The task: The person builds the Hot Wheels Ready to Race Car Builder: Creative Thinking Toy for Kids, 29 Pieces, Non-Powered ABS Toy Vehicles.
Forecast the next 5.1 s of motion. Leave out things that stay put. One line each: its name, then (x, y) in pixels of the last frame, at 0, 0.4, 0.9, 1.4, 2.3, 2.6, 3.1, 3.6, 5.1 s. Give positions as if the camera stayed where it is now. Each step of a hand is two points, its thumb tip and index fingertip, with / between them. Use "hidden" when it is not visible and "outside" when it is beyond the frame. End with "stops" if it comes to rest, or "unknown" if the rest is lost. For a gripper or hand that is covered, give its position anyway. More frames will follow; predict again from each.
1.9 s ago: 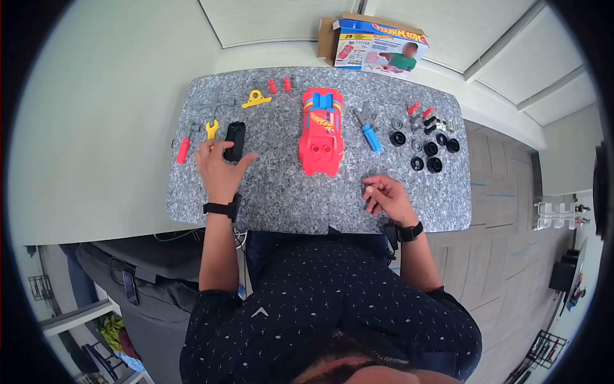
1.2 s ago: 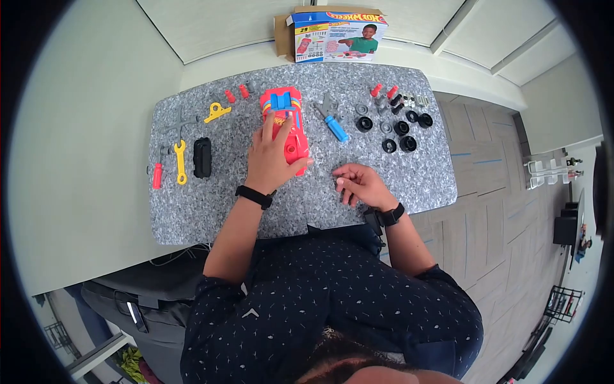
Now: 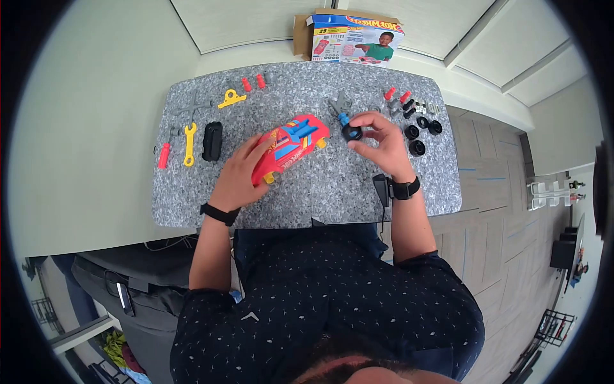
red toy car body: (289, 146) (286, 168) (289, 169) (304, 159) (287, 179) (281, 177) stops
small black toy wheel: (352, 132) (328, 162) (329, 163) (346, 152) (321, 178) (320, 173) stops
gray wheel rim ring: (396, 129) (396, 129) (396, 129) (396, 129) (395, 128) (395, 128) (323, 166) (315, 170) (318, 167)
left hand: (264, 180)/(271, 139) (253, 185)/(272, 153) (254, 185)/(272, 153) (278, 191)/(275, 153) (295, 188)/(301, 159) (304, 186)/(309, 155) (320, 187)/(306, 160) (318, 185)/(305, 159) (320, 182)/(303, 157)
right hand: (350, 148)/(350, 121) (337, 178)/(321, 153) (327, 176)/(315, 149) (340, 162)/(334, 144) (389, 138)/(394, 126) (392, 129)/(395, 124) (322, 167)/(325, 160) (318, 168)/(317, 161) (393, 119)/(396, 108)

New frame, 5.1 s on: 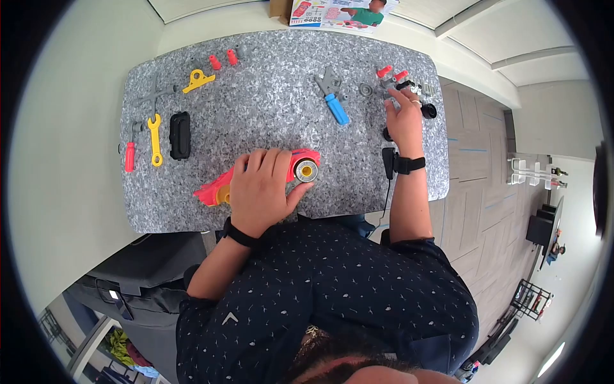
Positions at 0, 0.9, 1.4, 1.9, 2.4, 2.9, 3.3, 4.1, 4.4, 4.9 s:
blue toy screwdriver: (335, 106) (335, 106) (335, 106) (345, 132) (332, 181) (322, 185) (317, 177) (318, 175) (320, 173) (317, 177)
gray toy screw: (388, 93) (308, 173) (308, 171) (309, 171) (307, 172) hidden hidden hidden hidden hidden
right hand: (387, 102)/(391, 90) (304, 181)/(302, 168) (339, 133)/(340, 117) (353, 131)/(358, 125) (323, 193)/(331, 171) (323, 207)/(303, 178) (329, 183)/(310, 177) (311, 203)/(307, 184) (310, 196)/(306, 181) (312, 195)/(305, 186)

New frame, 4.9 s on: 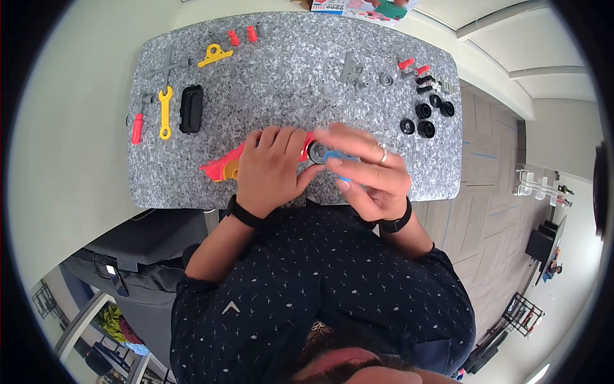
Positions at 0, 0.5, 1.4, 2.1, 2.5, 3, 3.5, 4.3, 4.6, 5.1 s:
red toy car body: (269, 155) (268, 155) (284, 151) (321, 154) (325, 148) (326, 146) (327, 152) (325, 152) (323, 147) (320, 149)
blue toy screwdriver: (336, 158) (338, 158) (459, 137) (441, 138) (346, 183) (331, 181) (424, 136) (392, 162) (321, 176) (316, 172)
small black toy wheel: (318, 152) (317, 152) (324, 144) (364, 149) (370, 146) stops
gray wheel rim ring: (319, 153) (318, 152) (324, 145) (365, 150) (372, 147) stops
gray toy screw: hidden hidden (326, 145) (368, 151) (375, 148) stops
large black toy wheel: (426, 129) (426, 129) (426, 129) (433, 128) (309, 175) (294, 169) stops
black wheel rim ring: (407, 126) (407, 126) (407, 126) (407, 126) (407, 126) (407, 126) (408, 127) (363, 160) (298, 175) (294, 172)
left hand: (314, 165)/(300, 137) (311, 162)/(301, 137) (256, 177)/(244, 143) (293, 178)/(285, 139) (297, 173)/(293, 137) (295, 173)/(293, 139) (310, 190)/(297, 136) (305, 188)/(296, 137) (291, 189)/(294, 140) (294, 188)/(295, 139)
right hand: (328, 177)/(323, 166) (322, 175)/(317, 168) (456, 121)/(460, 109) (428, 135)/(437, 115) (313, 199)/(321, 175) (304, 190)/(307, 159) (406, 137)/(417, 118) (362, 162)/(366, 149) (301, 181)/(298, 166) (295, 173)/(294, 156)

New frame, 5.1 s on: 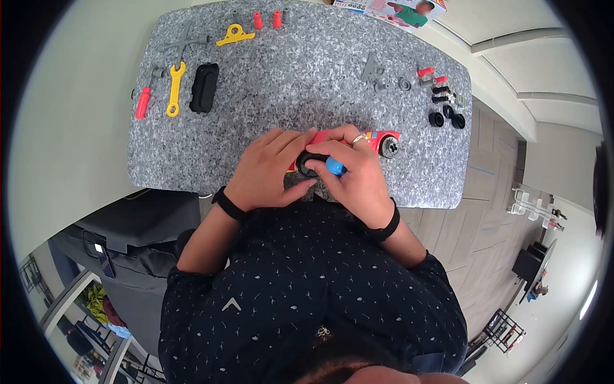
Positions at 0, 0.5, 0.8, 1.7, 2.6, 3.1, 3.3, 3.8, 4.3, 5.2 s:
blue toy screwdriver: (335, 167) (342, 174) (345, 173) (451, 117) (374, 168) (343, 174) (336, 176) (336, 176) (326, 175) (335, 180)
black toy screw: (439, 99) (439, 99) (439, 99) (445, 104) (314, 169) hidden hidden hidden hidden hidden
left hand: (306, 181)/(314, 130) (308, 181)/(313, 131) (315, 182)/(315, 130) (314, 194)/(313, 131) (314, 198)/(312, 139) (314, 175)/(313, 155) (312, 174)/(316, 152) (311, 173)/(323, 147) (302, 171)/(314, 143) (308, 172)/(316, 146)
right hand: (312, 166)/(314, 147) (315, 179)/(314, 154) (322, 175)/(329, 148) (432, 110)/(448, 96) (361, 176)/(339, 144) (347, 190)/(315, 154) (337, 199)/(317, 157) (327, 193)/(321, 163) (326, 191)/(326, 171) (325, 200)/(325, 171)

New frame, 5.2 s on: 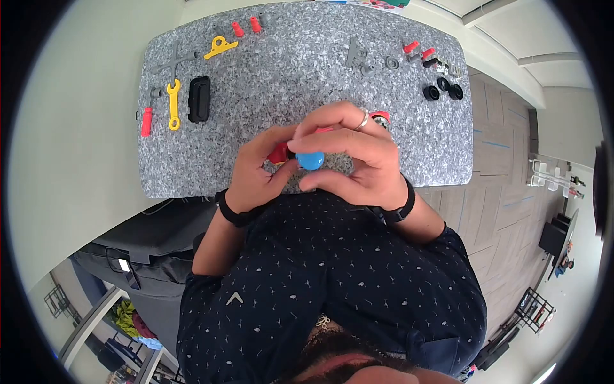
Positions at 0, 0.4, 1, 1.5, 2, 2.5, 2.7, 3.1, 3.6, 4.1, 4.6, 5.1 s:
red toy car body: (327, 133) (328, 135) (332, 134) (338, 133) (306, 76) (333, 128) (335, 136) (328, 132) (330, 135) (333, 127) (330, 125) (328, 132)
blue toy screwdriver: (310, 159) (298, 158) (392, 119) (430, 133) (380, 154) (415, 145) (414, 142) (444, 108) (440, 97) (330, 166) (317, 164) (419, 80)
small black toy wheel: (379, 122) (377, 123) (378, 127) (378, 130) (316, 150) hidden hidden hidden hidden hidden hidden hidden
large black toy wheel: (296, 154) (298, 154) (302, 154) (274, 118) (238, 75) hidden hidden hidden hidden hidden hidden hidden
small black toy wheel: (432, 93) (432, 93) (432, 93) (432, 93) (432, 93) (432, 93) (432, 93) (432, 93) (432, 88) (292, 160) (283, 154) (287, 154)
left hand: (298, 161)/(300, 134) (301, 166)/(304, 140) (318, 173)/(317, 127) (324, 154)/(333, 112) (322, 124)/(294, 73) (303, 151)/(285, 94) (304, 160)/(304, 123) (302, 154)/(300, 124) (303, 157)/(302, 128) (304, 156)/(300, 128) (303, 154)/(297, 127) (308, 163)/(294, 135)
right hand: (304, 181)/(297, 151) (304, 176)/(294, 146) (425, 114)/(420, 81) (418, 121)/(420, 110) (356, 159)/(355, 127) (385, 149)/(389, 123) (385, 148)/(387, 120) (427, 105)/(442, 86) (426, 96)/(430, 75) (300, 179)/(289, 143) (293, 173)/(282, 143) (398, 82)/(405, 63)

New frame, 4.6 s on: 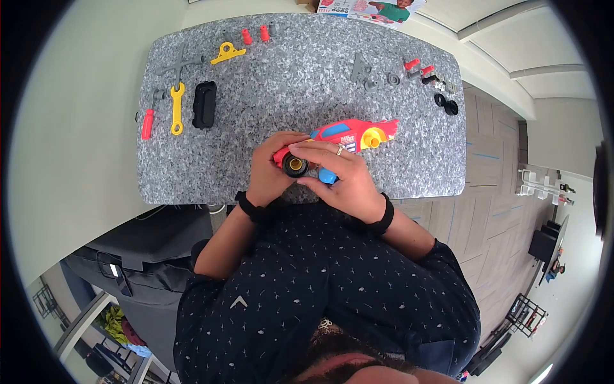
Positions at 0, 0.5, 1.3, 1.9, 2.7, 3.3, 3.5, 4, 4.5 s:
blue toy screwdriver: (327, 176) (420, 97) (429, 109) (322, 168) (419, 105) (416, 115) (357, 161) (327, 165) (332, 169)
gray wheel rim ring: (392, 79) (392, 79) (405, 95) (294, 165) stops
gray toy screw: (413, 74) (413, 74) (413, 74) (413, 74) (413, 74) (391, 105) (317, 169) (292, 169) (296, 167)
left hand: (310, 165)/(306, 138) (314, 174)/(302, 146) (306, 177)/(302, 140) (303, 179)/(300, 144) (311, 181)/(303, 142) stops
right hand: (302, 184)/(295, 153) (399, 98)/(407, 80) (401, 99)/(401, 89) (299, 174)/(295, 154) (407, 99)/(412, 81) (393, 103)/(387, 93) (327, 167)/(315, 163) (301, 166)/(291, 152) (328, 184)/(293, 176)

